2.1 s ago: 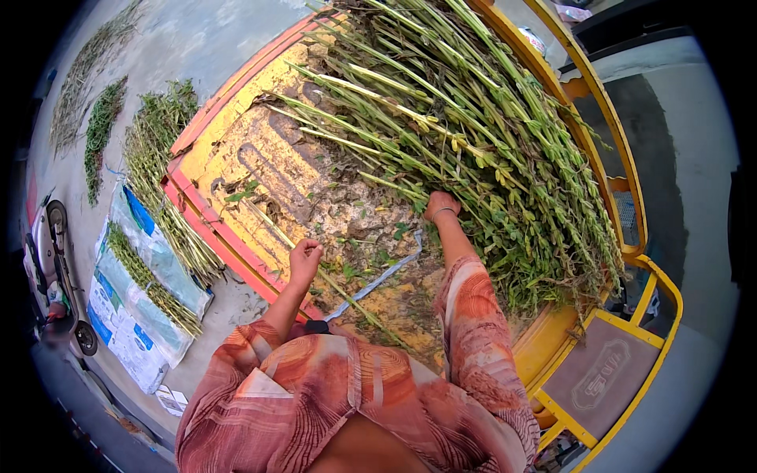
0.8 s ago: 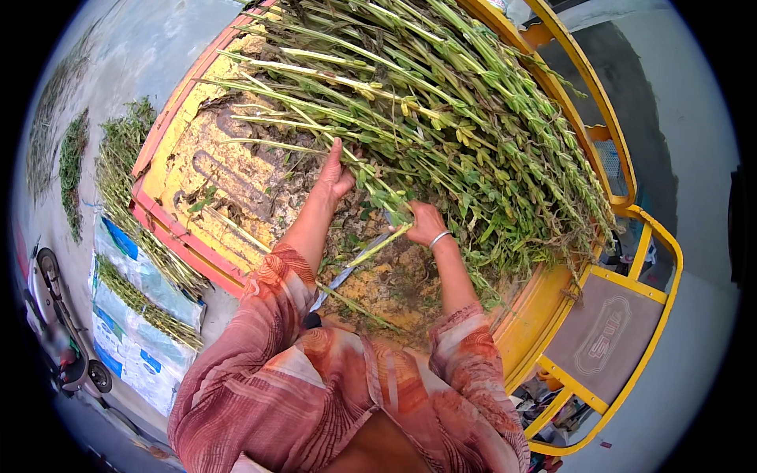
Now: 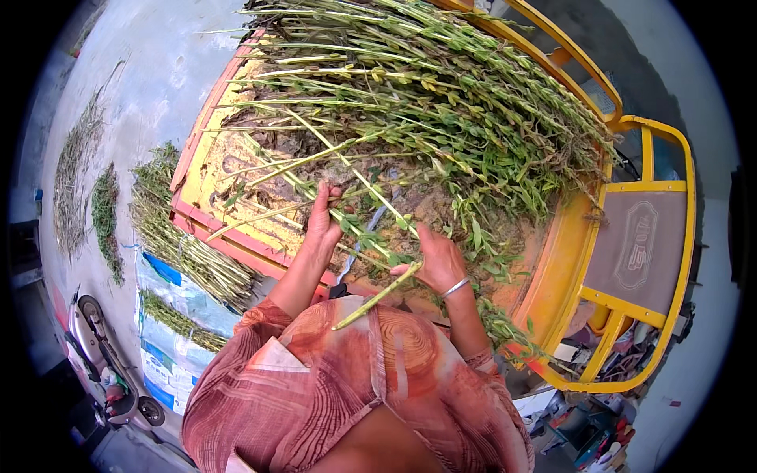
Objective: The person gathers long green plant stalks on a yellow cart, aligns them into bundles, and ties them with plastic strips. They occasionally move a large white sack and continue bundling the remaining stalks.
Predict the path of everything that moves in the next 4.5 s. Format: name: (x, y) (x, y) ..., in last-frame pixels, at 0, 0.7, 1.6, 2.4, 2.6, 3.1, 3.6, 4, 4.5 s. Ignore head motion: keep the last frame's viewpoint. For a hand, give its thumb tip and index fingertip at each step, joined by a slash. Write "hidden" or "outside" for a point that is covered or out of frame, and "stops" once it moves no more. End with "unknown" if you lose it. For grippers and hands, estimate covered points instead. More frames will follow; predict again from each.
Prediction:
leafy green plant stalk: (345, 222) (364, 287) (335, 258) (325, 260) (325, 260) (325, 260) (325, 260) (325, 260) hidden
long slender green stalk: (400, 220) (427, 230) (404, 202) (395, 216) (393, 221) (400, 252) (412, 253) (362, 247) hidden
short thick stalk piece: (376, 298) (448, 277) hidden hidden hidden (410, 322) (508, 415) (373, 201) (274, 214)
left hand: (320, 184)/(329, 191) (323, 236)/(358, 235) (310, 217)/(340, 223) (305, 218)/(312, 225) (318, 213)/(328, 211) (311, 209)/(319, 217) (316, 218)/(328, 224) (322, 217)/(331, 223) (321, 227)/(328, 227)
right hand: (396, 269)/(421, 227) (445, 272)/(456, 271) (415, 230)/(423, 232) (401, 238)/(412, 238) (398, 245)/(409, 246) (402, 271)/(406, 260) (495, 310)/(496, 296) (388, 234)/(389, 223) (282, 228)/(289, 204)

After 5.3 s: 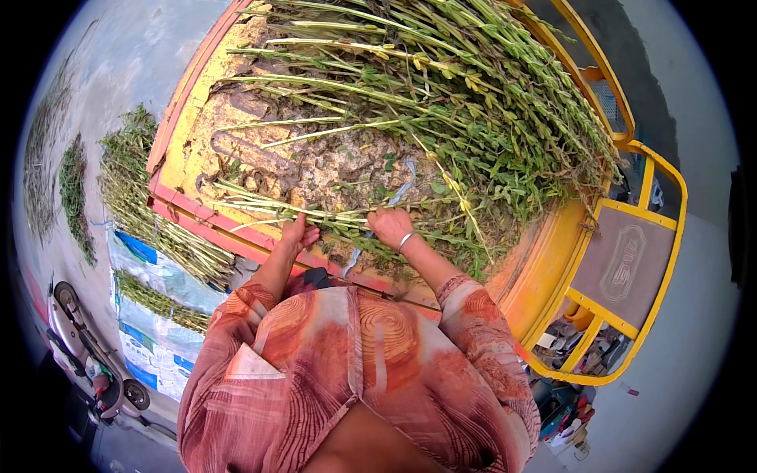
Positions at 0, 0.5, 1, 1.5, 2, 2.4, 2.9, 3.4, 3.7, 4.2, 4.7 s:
thin stalk with yellow pods: (455, 189) (455, 189) (455, 189) (428, 163) (412, 223) (414, 250) (415, 238) (418, 226) (412, 217) (422, 254) hidden
long stalk with leafy top: (396, 122) (396, 122) (396, 122) (396, 122) (396, 122) (396, 122) (396, 122) (396, 122) (413, 144) (442, 183) (388, 253)
left hand: (304, 205)/(311, 221) (305, 208)/(309, 218) (324, 229)/(302, 205) (313, 225)/(306, 206) (386, 193)/(396, 178) (401, 233)/(400, 231) (384, 212)/(386, 206) (347, 146)/(349, 133) (369, 161)/(374, 153) (380, 215)/(383, 206) (313, 303)/(302, 288)
right hand: (372, 222)/(381, 220) (371, 215)/(386, 193) (389, 246)/(406, 237) (413, 171)/(430, 159) (409, 248)/(423, 247) (445, 292)/(453, 289) (462, 290)/(464, 287) (448, 262)/(451, 258) (457, 267)/(461, 258) (484, 276)/(512, 255) (395, 250)/(399, 213)

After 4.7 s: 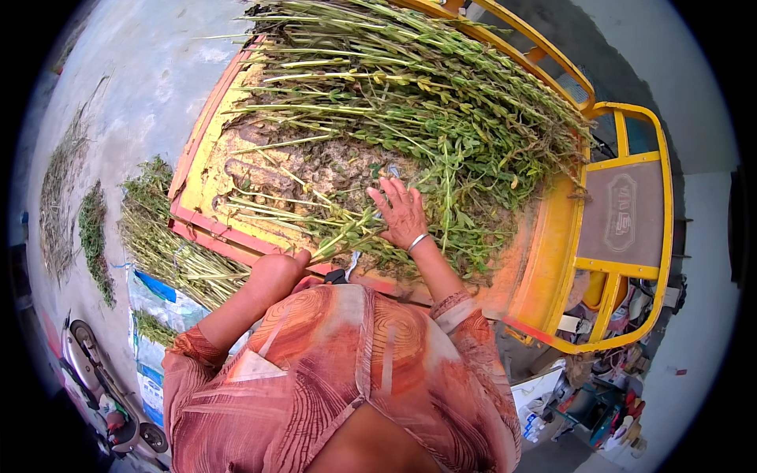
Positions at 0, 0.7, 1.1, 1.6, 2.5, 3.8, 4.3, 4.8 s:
long stalk with leafy top: (367, 216) (364, 258) (350, 227) (370, 231) hidden hidden hidden hidden
bunch of green podded stalks: hidden hidden hidden (409, 141) (409, 141) (352, 141) (355, 140) (385, 127)
left hand: (308, 276)/(298, 262) (297, 248)/(290, 239) (287, 208)/(286, 207) (306, 223)/(304, 202) (350, 135)/(354, 117) (298, 129)/(294, 127) (311, 126)/(309, 124) (338, 101)/(343, 94)
right hand: (384, 233)/(377, 192) (404, 284)/(412, 265) (387, 246)/(396, 227) (448, 187)/(461, 185) (483, 219)/(494, 206) (415, 127)/(406, 130) (428, 132)/(415, 132) (459, 133)/(450, 126)

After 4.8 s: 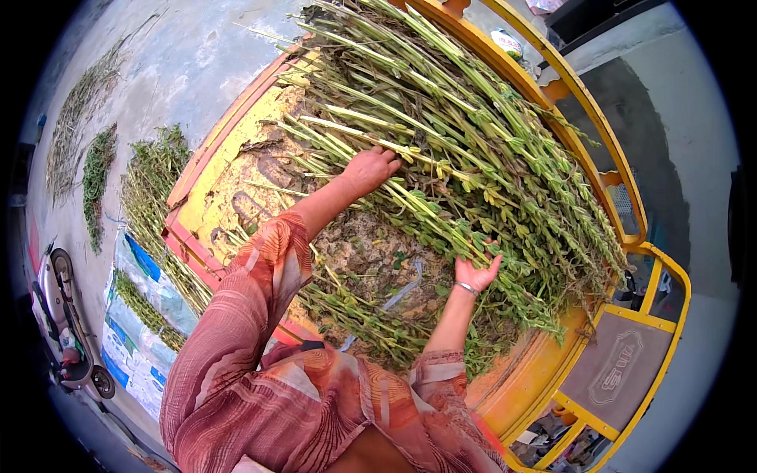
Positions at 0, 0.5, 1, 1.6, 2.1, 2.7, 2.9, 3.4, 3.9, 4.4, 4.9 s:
bunch of green podded stalks: (426, 215) (404, 261) (421, 274) (425, 295) (390, 324) (349, 327) (352, 319) (358, 314) stops
left hand: (384, 173)/(393, 165) (347, 243)/(351, 239) (352, 257)/(356, 247) (358, 280)/(366, 257) (336, 274)/(343, 272) (306, 295)/(316, 288) (303, 284)/(309, 279) (308, 282)/(323, 270) (318, 290)/(333, 276) stops
right hand: (502, 256)/(496, 243) (479, 276)/(465, 266) (491, 296)/(481, 284) (484, 320)/(481, 307) (452, 356)/(441, 339) (421, 321)/(438, 316) (424, 343)/(439, 356) (436, 254)/(447, 241) (421, 214)/(437, 183) (422, 223)/(443, 207) (514, 166)/(545, 131)

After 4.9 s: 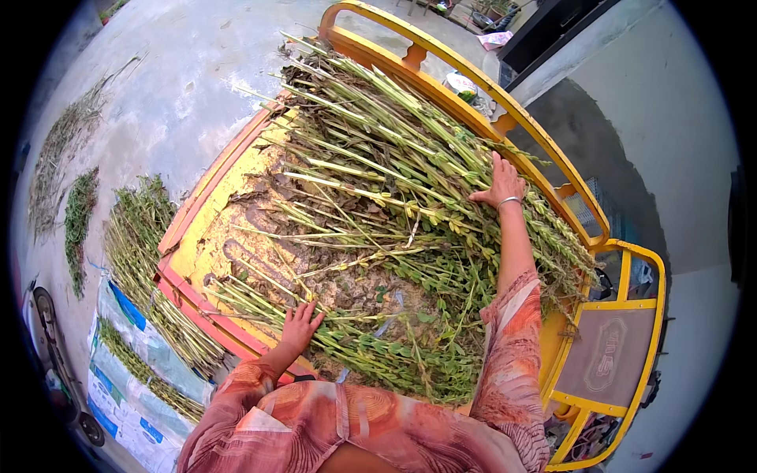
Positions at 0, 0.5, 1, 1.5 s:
bunch of long yellow-green stalks: (467, 160) (439, 201) (425, 232) (388, 301)
left hand: (310, 326)/(322, 313) (309, 326)/(322, 312) (318, 347)/(321, 306) (323, 294)/(322, 269)
right hand: (470, 194)/(493, 158) (452, 229)/(475, 207) (451, 264)/(461, 246) (415, 336)/(439, 319)

